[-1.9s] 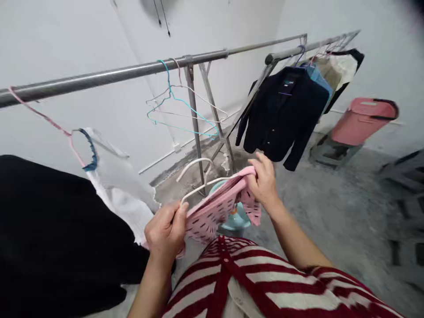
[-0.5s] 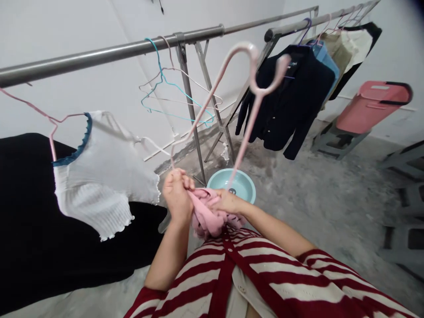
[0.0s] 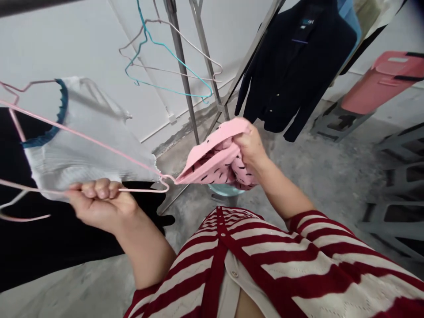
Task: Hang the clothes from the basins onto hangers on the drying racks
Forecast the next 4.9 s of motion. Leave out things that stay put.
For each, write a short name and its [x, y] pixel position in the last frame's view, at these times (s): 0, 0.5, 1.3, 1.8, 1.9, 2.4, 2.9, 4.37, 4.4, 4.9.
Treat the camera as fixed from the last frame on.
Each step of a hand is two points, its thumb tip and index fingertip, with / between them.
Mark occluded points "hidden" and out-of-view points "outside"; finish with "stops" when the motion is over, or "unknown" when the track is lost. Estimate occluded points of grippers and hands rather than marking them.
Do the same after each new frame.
pink garment with black dashes: [219, 159] [227, 162] [219, 184] stops
pale pinkish-white hanger: [73, 163] [88, 169] [179, 184] [137, 71] [127, 56] [124, 74] stops
white top with blue trim: [89, 141] [89, 141] [89, 141] [89, 141] [89, 141] [89, 141] [38, 183] [155, 179] [162, 180] [171, 198]
pink hanger: [20, 102] [20, 102] [20, 102] [20, 102] [20, 102] [20, 102] [13, 117] [156, 139] [161, 140] [193, 163]
left hand: [66, 194]/[78, 191] [79, 199]/[92, 209] [157, 184]/[165, 179] [131, 199]/[136, 193] [119, 210]/[123, 203] [84, 210]/[56, 208] [133, 192]/[131, 179] [108, 143]/[108, 134] [112, 147]/[118, 138] [131, 179]/[145, 180]
right hand: [225, 134]/[223, 130] [234, 143]/[234, 139] [231, 181]/[224, 182] [202, 96]/[203, 105] [184, 83]/[187, 91] [184, 102]/[192, 87] [86, 152]/[86, 134] [203, 160]/[203, 158] [209, 161]/[209, 159] [216, 169]/[221, 175]

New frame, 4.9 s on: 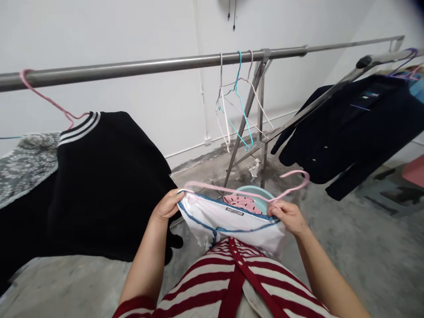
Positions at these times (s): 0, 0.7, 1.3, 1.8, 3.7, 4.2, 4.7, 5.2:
white top with blue trim: [229, 225] [206, 242] [204, 226] [195, 232] [238, 217] [253, 207] [232, 216] [232, 216]
pink hanger: [248, 194] [228, 203] [213, 227] [195, 217] [212, 119] stops
black top with white-striped collar: [109, 185] [109, 185] [109, 185] [109, 185] [109, 185] [109, 185] [109, 185] [142, 192]
pink hanger: [73, 121] [73, 121] [73, 121] [73, 121] [73, 121] [73, 121] [73, 121] [88, 132]
left hand: [187, 190]/[194, 194] [208, 224]/[205, 210] [214, 230]/[213, 211] [181, 201]/[183, 209] [221, 241]/[225, 239] [207, 227]/[208, 222] [111, 236]/[64, 241] [166, 234]/[167, 219]
right hand: [269, 208]/[269, 215] [232, 227]/[224, 234] [233, 245]/[239, 256] [223, 246]/[227, 250] [255, 194]/[250, 189] [254, 209]/[254, 197] [194, 189]/[193, 181] [110, 153]/[113, 149]

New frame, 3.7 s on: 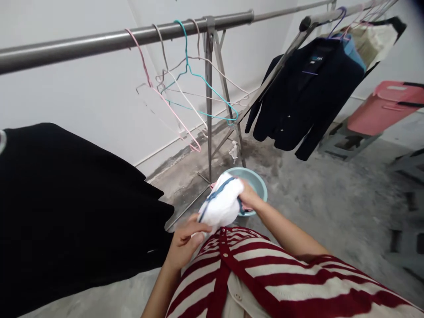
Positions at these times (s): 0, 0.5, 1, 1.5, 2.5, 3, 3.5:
white top with blue trim: [221, 203] [237, 187] [219, 202] stops
black top with white-striped collar: [73, 216] [73, 216] [73, 216] [109, 211] [175, 217] [154, 252] [170, 226]
pink hanger: outside outside outside outside [141, 191] [149, 220] [123, 182]
left hand: [206, 233]/[210, 230] [191, 224]/[192, 218] [77, 274]/[6, 307] [150, 245]/[148, 230] [106, 217]/[76, 216] [35, 265]/[43, 236] [166, 238]/[155, 203]
right hand: [233, 177]/[228, 173] [238, 189]/[236, 178] [170, 189]/[168, 181] [39, 180]/[45, 174] [162, 210]/[160, 208] [193, 201]/[186, 200] [165, 213]/[160, 210]

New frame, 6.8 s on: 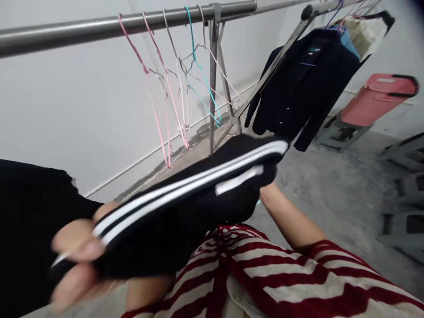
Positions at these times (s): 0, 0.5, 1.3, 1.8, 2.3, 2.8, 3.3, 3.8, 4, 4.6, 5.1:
black top with white-striped collar: hidden [282, 142] [253, 184] [250, 181] [246, 190] stops
black top with white lace collar: [33, 221] [33, 221] [33, 221] [33, 221] [33, 221] [33, 221] [43, 265] [141, 241] [155, 240] [189, 236] [180, 240]
turquoise hanger: outside outside outside outside outside outside outside [59, 235] [101, 255] [164, 243] [165, 236]

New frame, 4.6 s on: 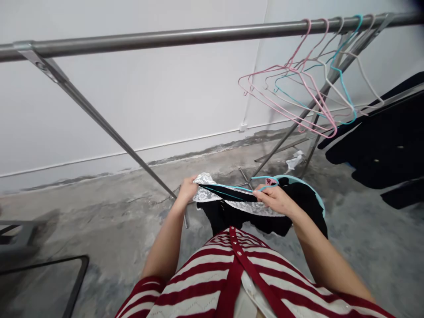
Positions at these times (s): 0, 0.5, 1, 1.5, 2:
black top with white lace collar: [235, 205] [229, 202] [227, 195] [215, 212] [209, 221]
turquoise hanger: [242, 189] [244, 185] [263, 167] [271, 159] [260, 85]
left hand: [201, 183]/[205, 178] [195, 177]/[197, 173] [192, 174]/[194, 170] [213, 197]/[218, 187] [206, 211]/[209, 202]
right hand: [253, 193]/[261, 205] [266, 187]/[273, 199] [284, 181]/[281, 190] [276, 142]/[272, 148] [258, 56]/[261, 62]

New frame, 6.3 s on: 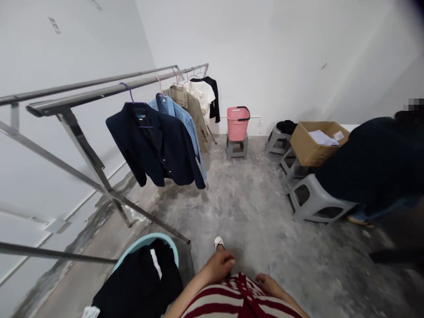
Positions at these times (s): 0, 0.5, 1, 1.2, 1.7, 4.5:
black long-sleeved jacket: [212, 95] [212, 95] [212, 95] [212, 95] [212, 95] [231, 98]
left hand: [234, 263]/[236, 263] [220, 183]/[223, 185] [217, 170]/[218, 173] [225, 156]/[225, 160] [231, 138]/[232, 141] [210, 87]/[207, 86]

